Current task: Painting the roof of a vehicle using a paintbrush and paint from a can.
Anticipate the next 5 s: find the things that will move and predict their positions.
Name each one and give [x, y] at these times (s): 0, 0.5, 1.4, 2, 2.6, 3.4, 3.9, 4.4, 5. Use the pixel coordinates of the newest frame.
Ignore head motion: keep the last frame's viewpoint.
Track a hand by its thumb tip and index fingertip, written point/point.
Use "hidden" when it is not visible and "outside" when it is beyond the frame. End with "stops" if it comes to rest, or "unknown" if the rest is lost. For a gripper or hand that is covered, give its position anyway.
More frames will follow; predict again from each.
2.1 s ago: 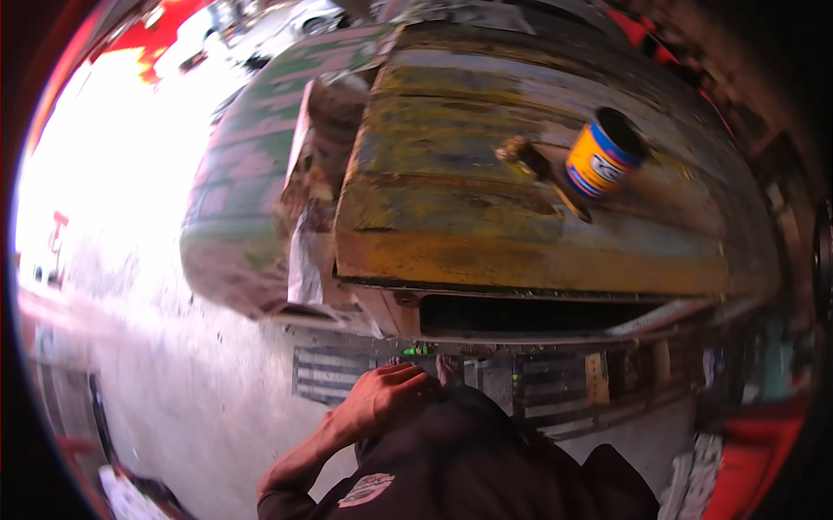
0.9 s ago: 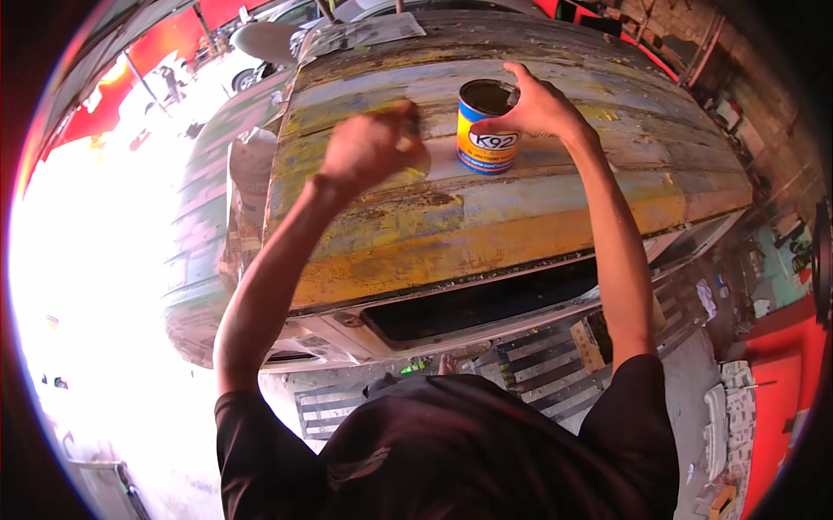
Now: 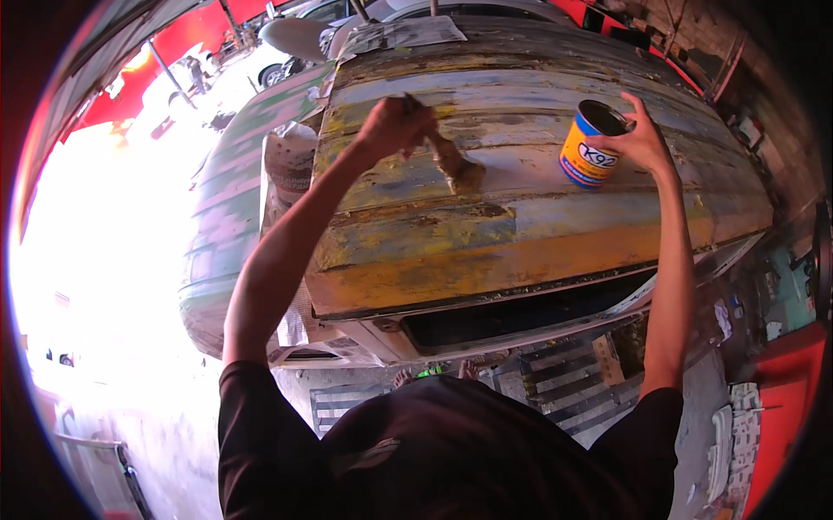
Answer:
wooden-handled paintbrush: [442, 151] [382, 138] [348, 84] [344, 82] [355, 89] [430, 58] [380, 75] [330, 92] [418, 83]
yellow and blue K92 paint can: [592, 144] [593, 143] [573, 131] [596, 146] [595, 141] [593, 142] [596, 144] [593, 143] [602, 151]
left hand: [428, 109]/[425, 128] [363, 106]/[364, 121] [334, 73]/[328, 73] [344, 64]/[338, 68] [363, 66]/[355, 73] [420, 46]/[416, 53] [389, 63]/[385, 63] [336, 74]/[330, 71] [405, 57]/[406, 66]
right hand: [592, 145]/[623, 94] [596, 145]/[620, 96] [581, 140]/[597, 89] [603, 156]/[619, 109] [602, 151]/[619, 105] [595, 151]/[615, 109] [595, 153]/[616, 111] [595, 152]/[617, 108] [605, 155]/[622, 116]

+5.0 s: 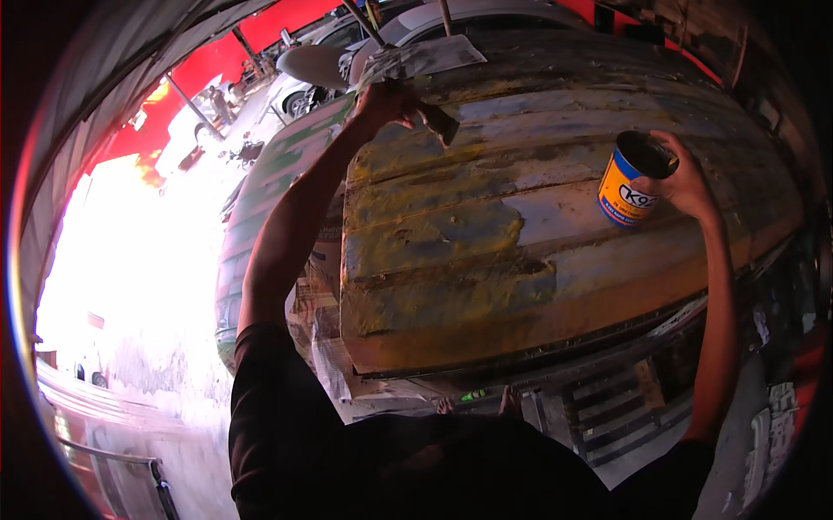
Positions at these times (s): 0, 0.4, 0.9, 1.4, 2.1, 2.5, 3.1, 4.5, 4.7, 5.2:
wooden-handled paintbrush: [431, 117] [336, 152] [343, 162] [320, 160] [322, 177] [340, 191] [467, 182] [479, 232] [462, 246] [489, 223]
left hand: [412, 91]/[415, 100] [335, 138]/[331, 138] [336, 160]/[335, 159] [303, 153]/[308, 161] [317, 176]/[319, 179] [342, 184]/[335, 188] [470, 183]/[455, 191] [484, 217]/[473, 222] [468, 234]/[452, 232] [482, 192]/[478, 194]
right hand: [638, 186]/[652, 134] [631, 176]/[643, 124] [629, 173]/[644, 125] [633, 168]/[643, 124] [642, 171]/[646, 128] [634, 168]/[642, 127] [623, 168]/[636, 125] [631, 186]/[664, 132] [633, 208]/[670, 155] [632, 361]/[643, 353]

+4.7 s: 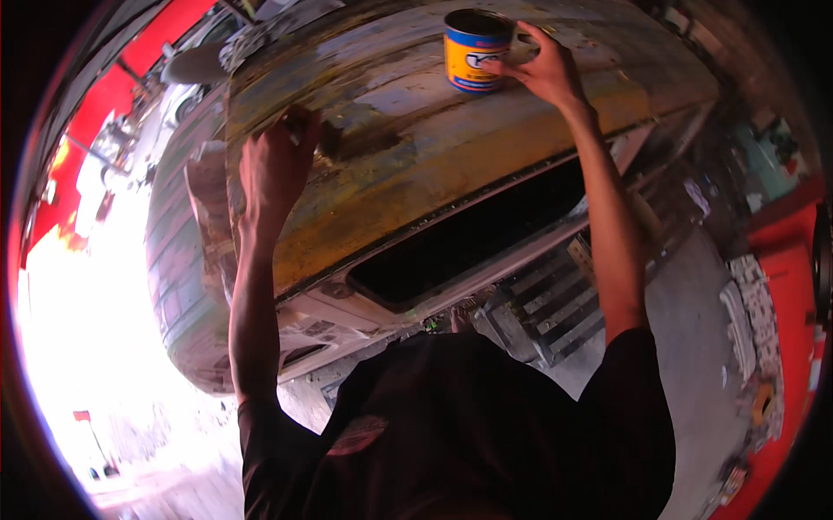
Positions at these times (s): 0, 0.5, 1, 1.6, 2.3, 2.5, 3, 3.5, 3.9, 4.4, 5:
wooden-handled paintbrush: [318, 133] [330, 101] outside [446, 12] [433, 24] [466, 96] [520, 122] [463, 150] [418, 206] [461, 163] [598, 118]
left hand: [317, 118]/[308, 125] [314, 76]/[316, 83] outside outside outside [458, 44]/[451, 52] [517, 121]/[517, 108] [481, 161]/[485, 149] [418, 211]/[423, 199] [470, 164]/[473, 154] [594, 121]/[600, 117]
right hand: [486, 70]/[520, 23] [549, 227]/[561, 221] [510, 350]/[514, 355] [506, 357]/[508, 360] [506, 365]/[506, 370] [508, 362]/[507, 372] [503, 360]/[503, 362] [490, 399]/[488, 402] [500, 377]/[499, 381] [501, 359]/[500, 362] [514, 377]/[509, 381]

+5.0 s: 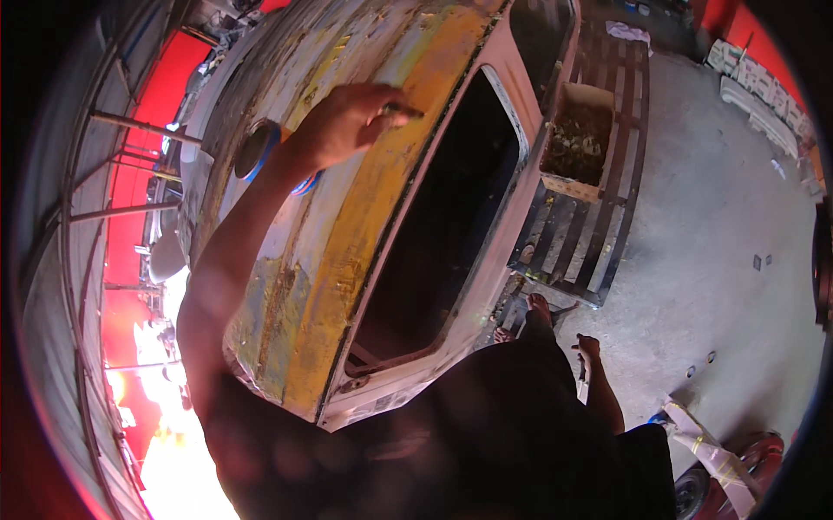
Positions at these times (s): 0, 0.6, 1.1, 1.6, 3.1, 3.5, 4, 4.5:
wooden-handled paintbrush: [401, 113] [413, 123] [348, 278] [363, 190] [428, 69] [473, 12] [487, 10] [448, 104]
yellow-handled scraper: [582, 364] [578, 346] [586, 343] [589, 333] [574, 366] [588, 351] [572, 343] [577, 352]
left hand: [400, 121]/[403, 109] [394, 162]/[410, 147] [337, 280]/[344, 270] [341, 221]/[359, 202] [431, 67]/[429, 61] [469, 21]/[469, 17] [482, 15]/[493, 10] [430, 114]/[447, 105]
right hand: [576, 336]/[575, 340] [574, 317]/[572, 320] [577, 316]/[577, 320] [579, 305]/[578, 310] [573, 339]/[571, 343] [593, 323]/[589, 325] [575, 313]/[574, 315] [578, 320]/[576, 323]

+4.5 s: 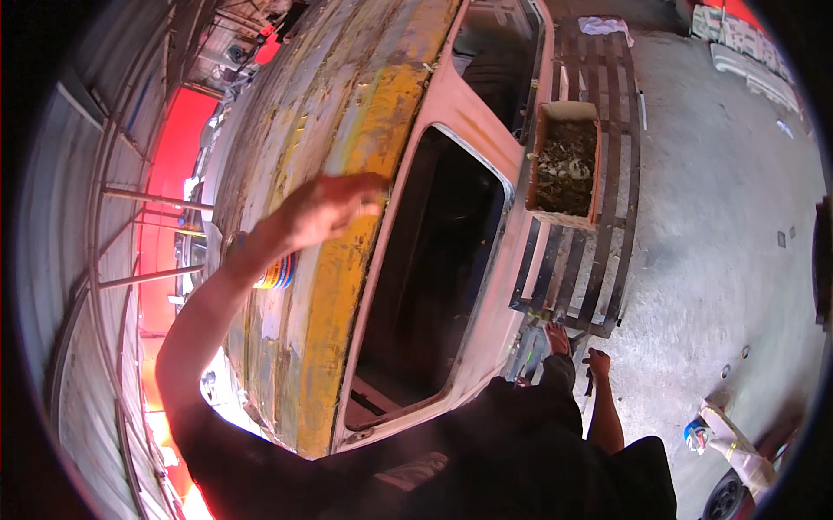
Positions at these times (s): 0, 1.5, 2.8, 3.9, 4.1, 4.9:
wooden-handled paintbrush: [377, 195] [274, 360] [312, 441] [286, 414] [263, 425] [279, 391]
yellow-handled scraper: [590, 381] [598, 346] hidden hidden hidden [602, 358]
left hand: [361, 210]/[377, 196] [299, 380]/[289, 374] [312, 459]/[312, 461] [289, 411]/[283, 413] [267, 421]/[261, 420] [272, 395]/[268, 392]
right hand: [588, 349]/[588, 351] [582, 327]/[582, 328] [563, 297]/[569, 301] [553, 323]/[562, 322] [564, 322]/[571, 318] [572, 349]/[579, 350]

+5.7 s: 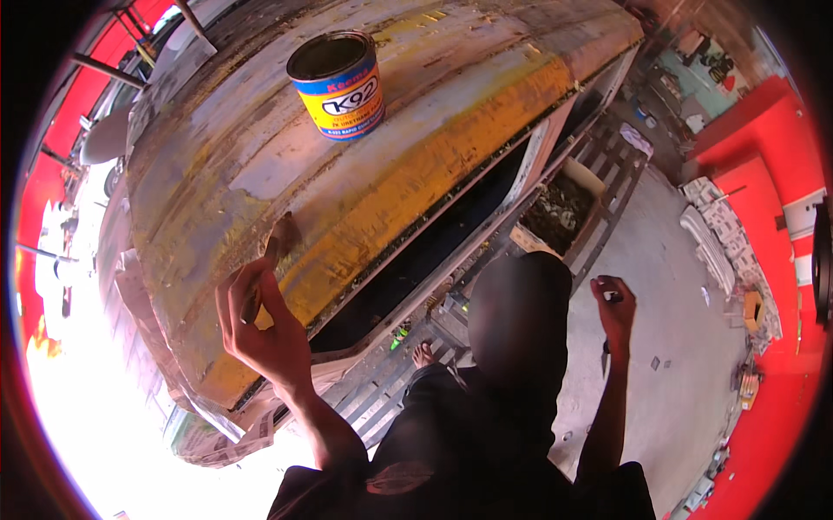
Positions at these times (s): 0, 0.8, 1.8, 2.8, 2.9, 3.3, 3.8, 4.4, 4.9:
wooden-handled paintbrush: [269, 260] [274, 251] [221, 184] [405, 40] [419, 31] [372, 37] [232, 206] [238, 157] [355, 84]
yellow and blue K92 paint can: [338, 87] [338, 87] [327, 72] [438, 12] outside outside outside outside outside
yellow-handled scraper: [609, 325] [589, 46] [422, 41] [534, 20] [546, 14] [559, 2] hidden hidden hidden
left hand: [267, 274]/[264, 265] [259, 270]/[259, 273] [202, 207]/[212, 215] [383, 33]/[387, 51] [393, 22]/[398, 40] [312, 45]/[327, 60] [217, 213]/[220, 220] [240, 163]/[237, 160] [354, 95]/[345, 84]
right hand: [593, 286]/[599, 281] [576, 66]/[543, 54] [370, 109]/[324, 61] [472, 60]/[422, 18] [485, 47]/[439, 10] [510, 30]/outside [511, 30]/outside [627, 244]/[642, 245] [621, 251]/[633, 235]

